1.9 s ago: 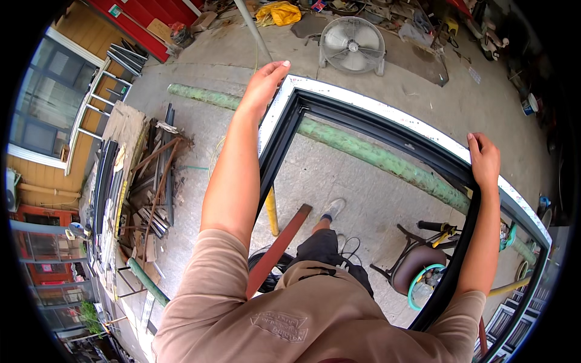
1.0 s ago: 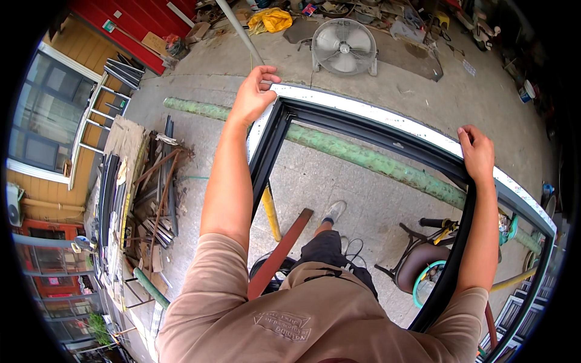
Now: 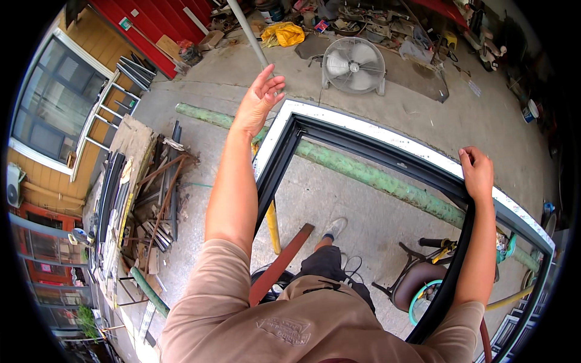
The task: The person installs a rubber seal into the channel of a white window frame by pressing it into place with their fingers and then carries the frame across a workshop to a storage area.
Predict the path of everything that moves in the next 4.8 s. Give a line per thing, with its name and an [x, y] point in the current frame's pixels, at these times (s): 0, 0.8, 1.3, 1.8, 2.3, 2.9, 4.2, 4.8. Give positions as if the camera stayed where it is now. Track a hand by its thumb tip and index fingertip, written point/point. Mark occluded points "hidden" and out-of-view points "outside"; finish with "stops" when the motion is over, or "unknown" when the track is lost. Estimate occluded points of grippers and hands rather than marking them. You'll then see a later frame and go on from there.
white and black window frame: [390, 259] [390, 262] [384, 252] [361, 260] [369, 260] [379, 257] [396, 265] [396, 267]
left hand: [269, 95]/[272, 68] [249, 119]/[219, 122] [250, 123]/[220, 124] [261, 123]/[239, 117] [256, 118]/[255, 119] [275, 86]/[275, 83] [282, 76]/[295, 83] [282, 74]/[297, 80]
right hand: [463, 151]/[466, 155] [462, 152]/[465, 154] [462, 150]/[464, 152] [466, 148]/[468, 151] [466, 149]/[469, 151] [464, 147]/[467, 153] [447, 153]/[451, 163] [448, 155]/[452, 166]

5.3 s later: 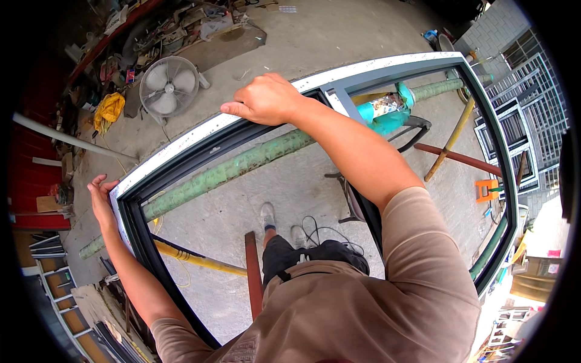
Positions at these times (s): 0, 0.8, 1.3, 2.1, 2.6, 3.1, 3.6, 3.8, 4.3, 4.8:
white and black window frame: [336, 218] [335, 213] [359, 198] [356, 188] [290, 222] [260, 240] [312, 268] [317, 287] [330, 254] [321, 256]
left hand: [89, 184]/[104, 175] [89, 188]/[105, 178] [94, 193]/[108, 183] [95, 196]/[108, 187] [103, 190]/[119, 184] [112, 231]/[107, 226] [169, 331]/[164, 332] [191, 356]/[187, 358] [195, 360]/[197, 360] outside
right hand: [224, 111]/[252, 109] [223, 112]/[252, 111] [225, 117]/[253, 116] [227, 121]/[254, 117] [245, 116]/[258, 111] [249, 103]/[264, 106] [209, 110]/[217, 109] [151, 131]/[163, 129] [139, 127]/[150, 113] [136, 129]/[151, 116]

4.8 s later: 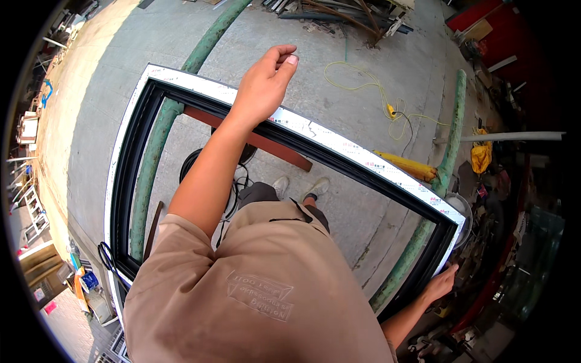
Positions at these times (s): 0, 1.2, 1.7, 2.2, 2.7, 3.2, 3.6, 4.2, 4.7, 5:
white and black window frame: [263, 250] [278, 231] [276, 231] [275, 229] [277, 234] [293, 252] [342, 276] [339, 285] [321, 284] [317, 281]
left hand: [294, 60]/[293, 52] [312, 89]/[308, 70] [312, 90]/[308, 72] [311, 91]/[308, 72] [310, 90]/[306, 72] [305, 82]/[302, 67] [298, 76]/[294, 64] [300, 75]/[293, 73] [322, 96]/[319, 93] [323, 99]/[320, 97]
right hand: [456, 266]/[449, 267] [453, 265]/[442, 267] [453, 265]/[442, 266] [452, 265]/[442, 266] [453, 265]/[442, 268] [454, 266]/[443, 267] [450, 261]/[438, 266] [451, 262]/[438, 267] [445, 256]/[437, 264] [439, 235]/[442, 248]

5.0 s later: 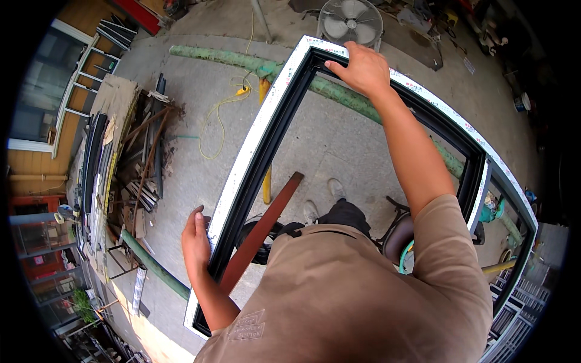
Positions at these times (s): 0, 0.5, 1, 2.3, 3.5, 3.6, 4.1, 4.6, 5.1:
white and black window frame: [368, 222] [366, 218] [367, 223] [388, 242] stops

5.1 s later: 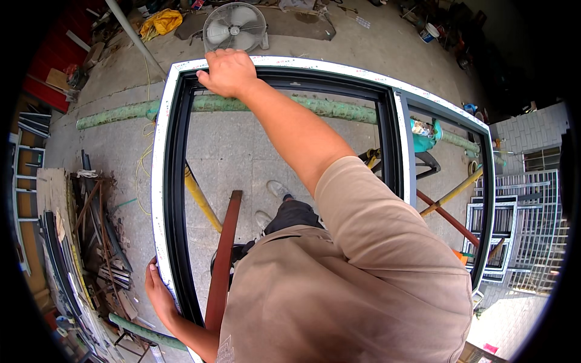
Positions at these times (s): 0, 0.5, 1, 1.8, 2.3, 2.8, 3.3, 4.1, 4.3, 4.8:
white and black window frame: [333, 218] [333, 219] [332, 219] [330, 220] [326, 217] [322, 216] [319, 216] [317, 211] [321, 204] [324, 193]
right hand: [201, 74]/[214, 63] [201, 74]/[214, 62] [201, 74]/[214, 61] [201, 74]/[214, 62] [203, 72]/[216, 61] [203, 71]/[216, 59] [204, 71]/[217, 59] [209, 68]/[217, 61] [207, 68]/[215, 63] [263, 134]/[259, 131]

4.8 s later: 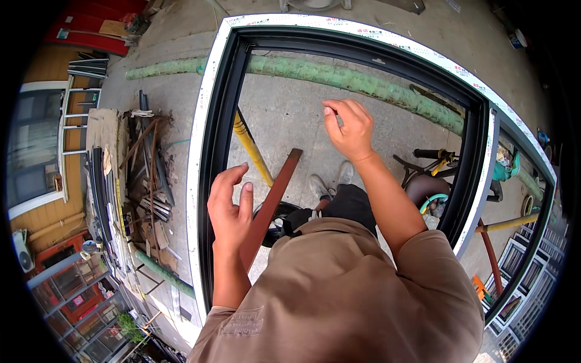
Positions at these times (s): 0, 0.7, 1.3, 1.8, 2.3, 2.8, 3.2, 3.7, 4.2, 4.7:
white and black window frame: [381, 200] [405, 178] [415, 176] [397, 180] [365, 187] stops
left hand: [246, 183]/[244, 168] [217, 72]/[199, 69] [222, 71]/[205, 76] [224, 69]/[208, 82] [229, 70]/[211, 80] [229, 70]/[213, 79] [228, 70]/[212, 80] [224, 76]/[211, 80] [218, 64]/[211, 78] [208, 64]/[209, 70]
right hand: [331, 112]/[327, 108] [410, 46]/[412, 41] [408, 46]/[410, 43] [409, 45]/[410, 43] [398, 40]/[400, 37] stops

